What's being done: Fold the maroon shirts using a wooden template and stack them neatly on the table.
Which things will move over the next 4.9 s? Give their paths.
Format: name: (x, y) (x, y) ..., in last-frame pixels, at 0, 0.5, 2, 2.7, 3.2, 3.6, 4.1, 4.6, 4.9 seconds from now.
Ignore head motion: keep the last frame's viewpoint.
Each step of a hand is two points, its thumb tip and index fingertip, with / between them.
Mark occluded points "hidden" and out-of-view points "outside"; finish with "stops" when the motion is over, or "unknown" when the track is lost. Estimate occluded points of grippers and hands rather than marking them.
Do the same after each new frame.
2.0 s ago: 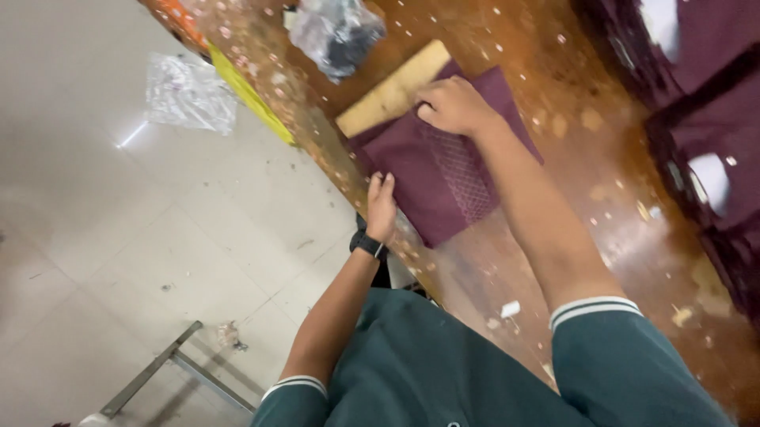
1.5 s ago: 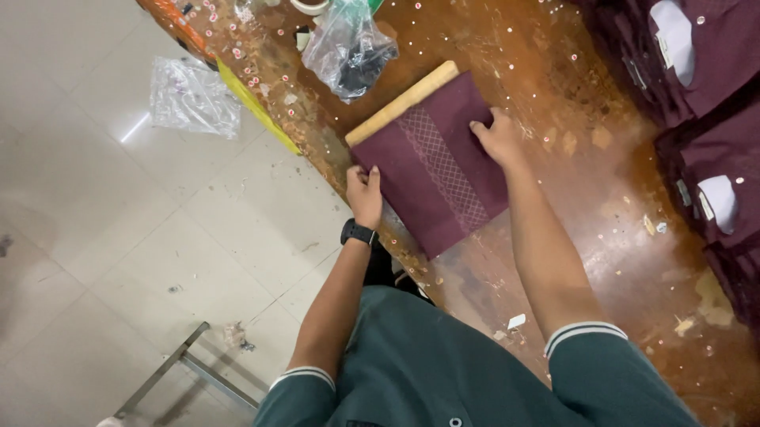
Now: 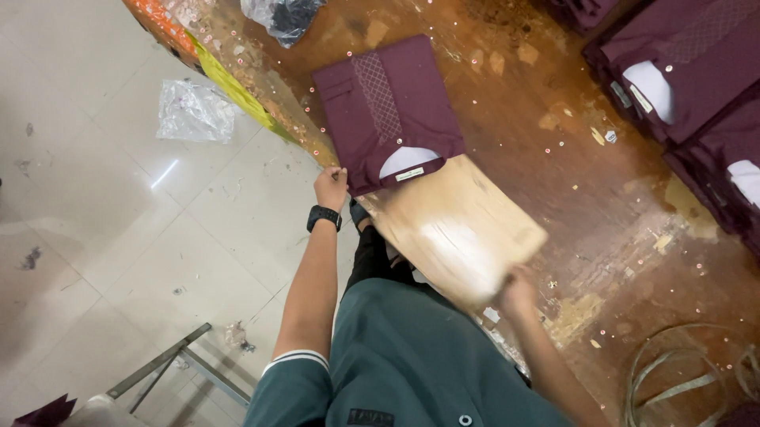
wooden folding board: (457, 228) (551, 140) (563, 119) stops
maroon shirt: (387, 113) (383, 115) outside stops
maroon shirt: (42, 416) (42, 416) (42, 416) (42, 416) (42, 416) (42, 416) outside outside (69, 377)
left hand: (341, 170)/(341, 170) (339, 170)/(338, 172) (742, 130)/(733, 131) (468, 218)/(475, 203) (313, 290)/(304, 276) outside outside outside (48, 407)/(61, 397)
right hand: (510, 265)/(507, 267) (541, 157)/(552, 154) outside (499, 230)/(505, 220) (321, 269)/(313, 259) (199, 379)/(194, 375) outside (201, 302)/(192, 292) (347, 307)/(344, 301)

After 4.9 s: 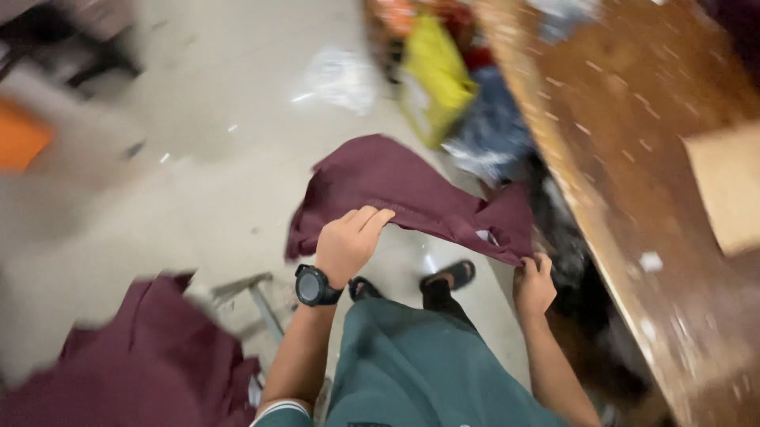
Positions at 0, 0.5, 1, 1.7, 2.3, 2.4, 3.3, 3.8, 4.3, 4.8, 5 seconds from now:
wooden folding board: (730, 187) (730, 187) (730, 187) (730, 187) (730, 187) (730, 187) outside (752, 240) (573, 98) (592, 82) (602, 74)
maroon shirt: (404, 199) (535, 270) (698, 323) (613, 171) (609, 186) (598, 187) (637, 179) (623, 143) (668, 170) stops
left hand: (377, 218)/(388, 214) (604, 184)/(614, 190) (614, 179)/(605, 180) (626, 70)/(640, 55) (695, 140)/(710, 129) (697, 153)/(709, 139) (711, 159)/(717, 142) (623, 108)/(631, 100) (544, 48)/(537, 39) (560, 31)/(547, 20) (498, 68)/(490, 58)
right hand: (522, 269)/(524, 262) (608, 381)/(611, 375) outside (677, 205)/(705, 209) (749, 278)/outside (747, 279)/(742, 290) outside outside (592, 144)/(592, 148) (614, 255)/(636, 256) (581, 306)/(573, 313)

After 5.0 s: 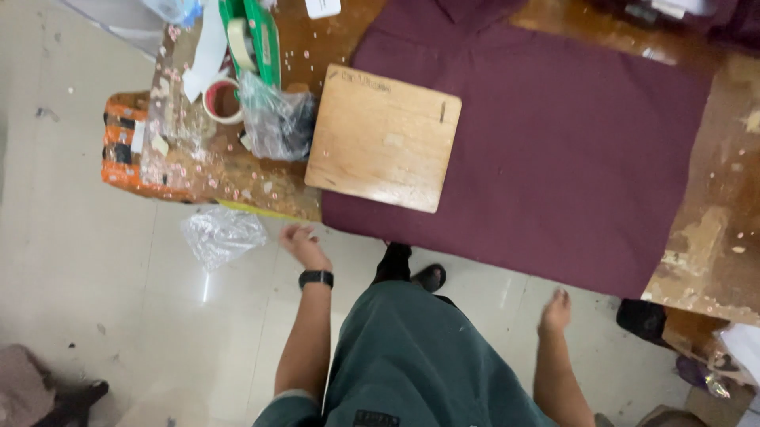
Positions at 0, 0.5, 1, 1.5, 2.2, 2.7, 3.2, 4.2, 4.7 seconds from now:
maroon shirt: (522, 148) (515, 196) (528, 163) (524, 151) (532, 131) (533, 141) (509, 171) (501, 177) (485, 173)
left hand: (306, 231)/(291, 225) (335, 283)/(336, 279) (381, 114)/(341, 96) (442, 196)/(447, 172) (435, 62)/(431, 44) (390, 59)/(376, 72) (385, 130)/(374, 108) (513, 190)/(510, 167) (639, 292)/(661, 253)
right hand: (561, 292)/(562, 293) (566, 309)/(559, 294) (650, 241)/(671, 245) (532, 229)/(543, 211) (651, 119)/(664, 99) (665, 150)/(675, 136) (559, 175)/(566, 161) (692, 230)/(707, 228) (677, 181)/(685, 162)

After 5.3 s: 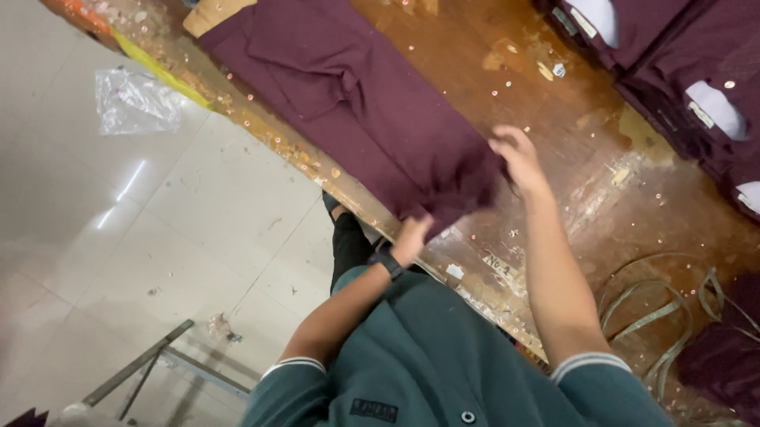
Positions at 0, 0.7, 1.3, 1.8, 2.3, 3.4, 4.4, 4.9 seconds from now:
wooden folding board: (214, 14) (214, 14) (214, 14) (255, 1) (337, 108) (486, 113) stops
maroon shirt: (362, 113) (341, 89) outside (241, 10) (247, 28) (297, 76) (292, 3) (312, 49)
left hand: (431, 231)/(434, 224) (402, 231)/(388, 183) (204, 8)/(237, 45) (220, 57)/(224, 64) (245, 126)/(243, 111) (285, 135)/(285, 135) (267, 65)/(269, 69) (270, 96)/(269, 100)
right hand: (494, 141)/(498, 128) (447, 180)/(436, 169) outside outside (385, 33)/(362, 19) (377, 160)/(375, 161) (353, 115)/(361, 84) (376, 96)/(390, 94)

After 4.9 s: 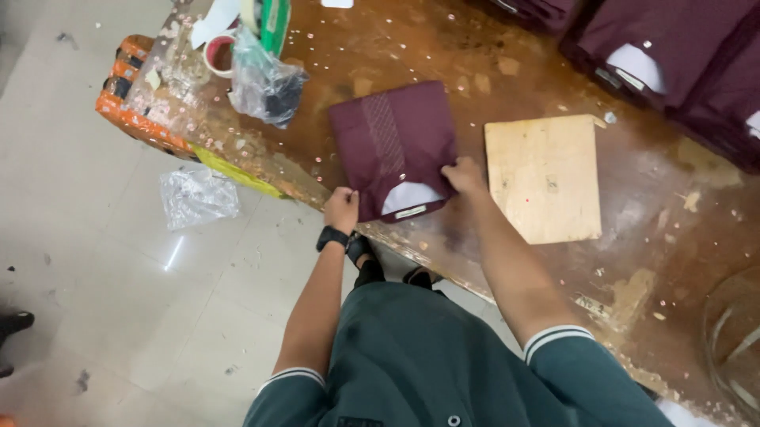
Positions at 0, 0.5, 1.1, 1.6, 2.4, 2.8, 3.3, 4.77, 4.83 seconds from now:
maroon shirt: (395, 151) (497, 185) (744, 202) outside outside stops
maroon shirt: outside outside outside outside outside outside outside (281, 385) (308, 368)
left hand: (354, 192)/(351, 194) (454, 217)/(445, 207) (722, 170)/(735, 155) (730, 81)/(730, 68) (409, 276)/(398, 263) (323, 374)/(310, 364) outside outside outside
right hand: (442, 170)/(450, 164) (552, 216)/(544, 205) outside outside (423, 277)/(413, 264) (325, 348)/(319, 338) outside (432, 401)/(418, 387) (473, 400)/(462, 387)

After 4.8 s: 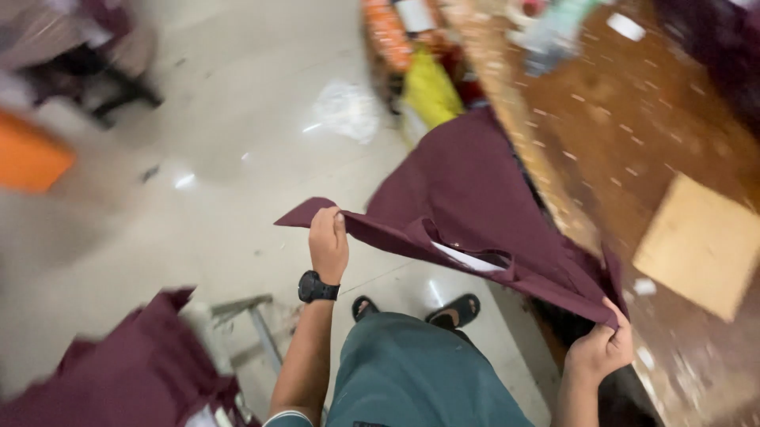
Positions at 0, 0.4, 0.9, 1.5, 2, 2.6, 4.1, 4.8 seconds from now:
wooden folding board: (701, 246) (701, 246) (701, 246) hidden hidden hidden (586, 119) (599, 108)
maroon shirt: (469, 219) (652, 304) outside (661, 181) (641, 197) (633, 199) (651, 208) (651, 208)
left hand: (337, 217)/(341, 214) (583, 200)/(576, 207) (619, 172)/(612, 174) (596, 108)/(599, 93) (601, 105)/(608, 91) (637, 229)/(655, 217) (531, 96)/(534, 82) (532, 79)/(530, 66)
right hand: (611, 317)/(607, 301) outside outside (662, 232)/(686, 231) (657, 251)/(675, 246) (720, 298)/(728, 309) (634, 170)/(650, 168) (574, 317)/(570, 328)

